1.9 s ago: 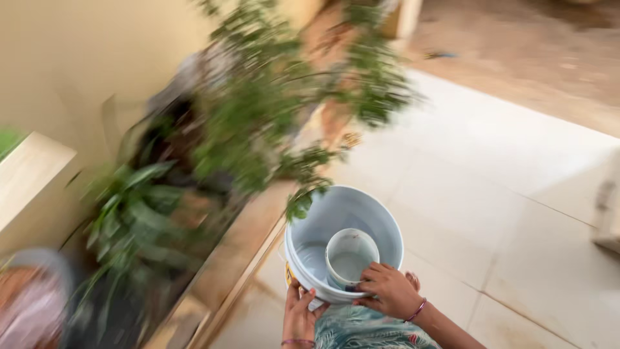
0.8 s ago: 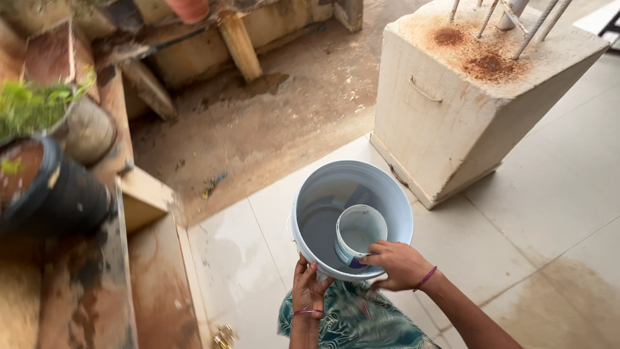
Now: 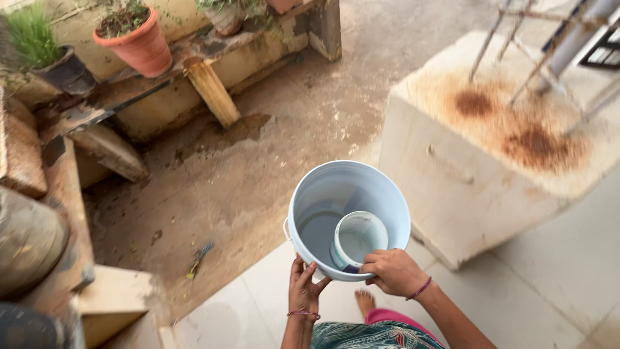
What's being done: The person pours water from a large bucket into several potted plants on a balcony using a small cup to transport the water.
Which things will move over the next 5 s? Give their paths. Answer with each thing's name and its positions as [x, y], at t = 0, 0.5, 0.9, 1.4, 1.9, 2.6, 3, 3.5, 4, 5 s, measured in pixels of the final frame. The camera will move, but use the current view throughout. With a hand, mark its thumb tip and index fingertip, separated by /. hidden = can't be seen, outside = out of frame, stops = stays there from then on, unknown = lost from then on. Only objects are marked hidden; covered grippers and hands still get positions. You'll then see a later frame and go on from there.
light blue plastic bucket: [349, 220] [326, 110] [319, 44] [346, 2] outside outside outside outside outside outside
small white plastic cup: [359, 239] [335, 125] [323, 58] [347, 10] outside outside outside outside outside outside
left hand: [313, 263]/[308, 251] [298, 154]/[300, 156] [296, 78]/[292, 89] [329, 40]/[322, 45] outside/[345, 1] outside outside outside outside outside
right hand: [367, 282]/[365, 275] [341, 164]/[342, 160] [322, 93]/[322, 87] [344, 42]/[345, 37] outside outside outside outside outside outside

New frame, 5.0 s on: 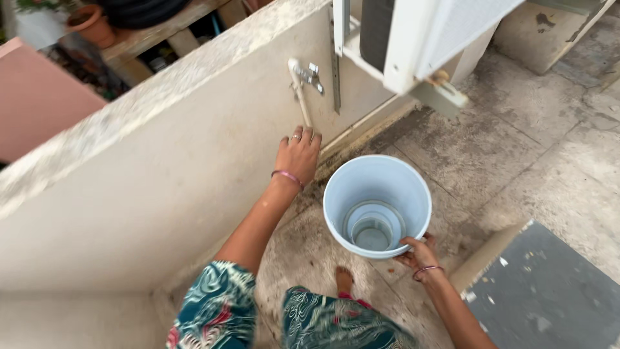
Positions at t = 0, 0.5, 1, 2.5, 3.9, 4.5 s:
light blue plastic bucket: [377, 206] [341, 174] [338, 177] [332, 172] stops
small white plastic cup: [372, 234] [339, 192] [332, 188] [330, 180] stops
chrome tap handle: [314, 69] [317, 68] [320, 67] [321, 73] hidden [326, 76]
left hand: [312, 152]/[315, 137] [325, 84]/[324, 82] [325, 72]/[315, 76] [325, 74]/[317, 88] [331, 76]/[329, 79] [333, 75]/[326, 81]
right hand: [403, 240]/[421, 233] [355, 199]/[371, 200] [343, 198]/[357, 202] [400, 234]/[409, 242] [329, 93]/[336, 81] [323, 92]/[335, 79]

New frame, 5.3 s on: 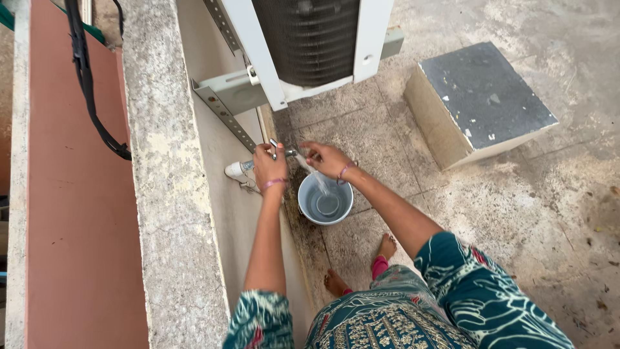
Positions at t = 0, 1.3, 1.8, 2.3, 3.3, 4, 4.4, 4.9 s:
left hand: [281, 140]/[271, 146] [309, 135]/[288, 110] [280, 148]/[276, 130] [283, 142]/[278, 133] [275, 150]/[276, 131] [280, 158]/[273, 128] stops
right hand: [306, 162]/[299, 143] [305, 161]/[302, 147] [315, 167]/[309, 152] [331, 183]/[327, 172] [315, 171]/[313, 153] [291, 160]/[288, 137] [292, 161]/[285, 136] [296, 166]/[286, 136]

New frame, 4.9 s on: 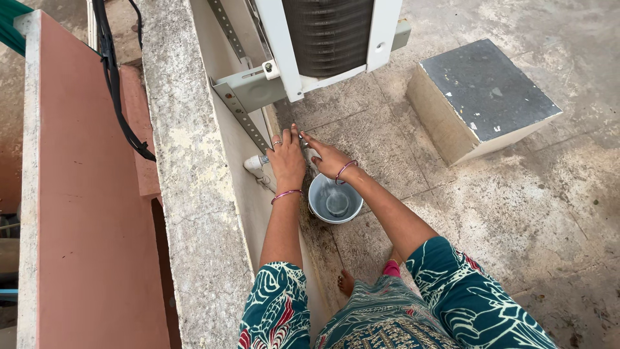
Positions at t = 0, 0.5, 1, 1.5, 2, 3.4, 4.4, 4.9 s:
left hand: [296, 147]/[292, 121] [297, 147]/[292, 119] [298, 153]/[292, 119] [300, 154]/[292, 118] [298, 154]/[292, 119] [322, 197]/[322, 172] [322, 196]/[320, 165] [322, 196]/[322, 170]
right hand: [313, 159]/[302, 130] [315, 161]/[303, 129] [317, 165]/[304, 132] [316, 165]/[303, 132] [317, 168]/[305, 135] [349, 180]/[342, 158] [332, 185]/[329, 162] [333, 186]/[331, 163]

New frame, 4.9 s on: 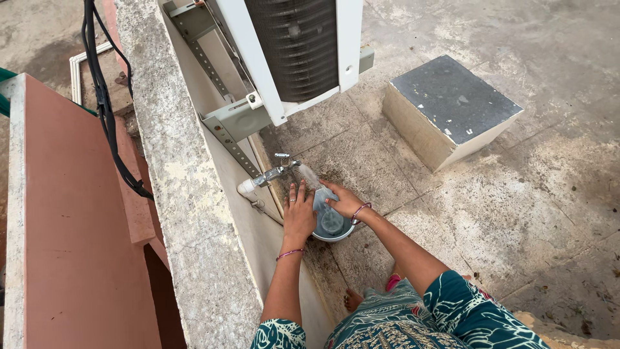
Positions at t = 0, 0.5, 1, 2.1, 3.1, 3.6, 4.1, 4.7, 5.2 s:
left hand: [315, 212]/[313, 187] [314, 211]/[310, 184] [314, 210]/[310, 183] [302, 205]/[295, 179] [305, 207]/[296, 182] stops
right hand: [325, 201]/[320, 180] [324, 201]/[320, 180] [322, 202]/[318, 181] [329, 198]/[324, 179] [332, 196]/[326, 179] stops

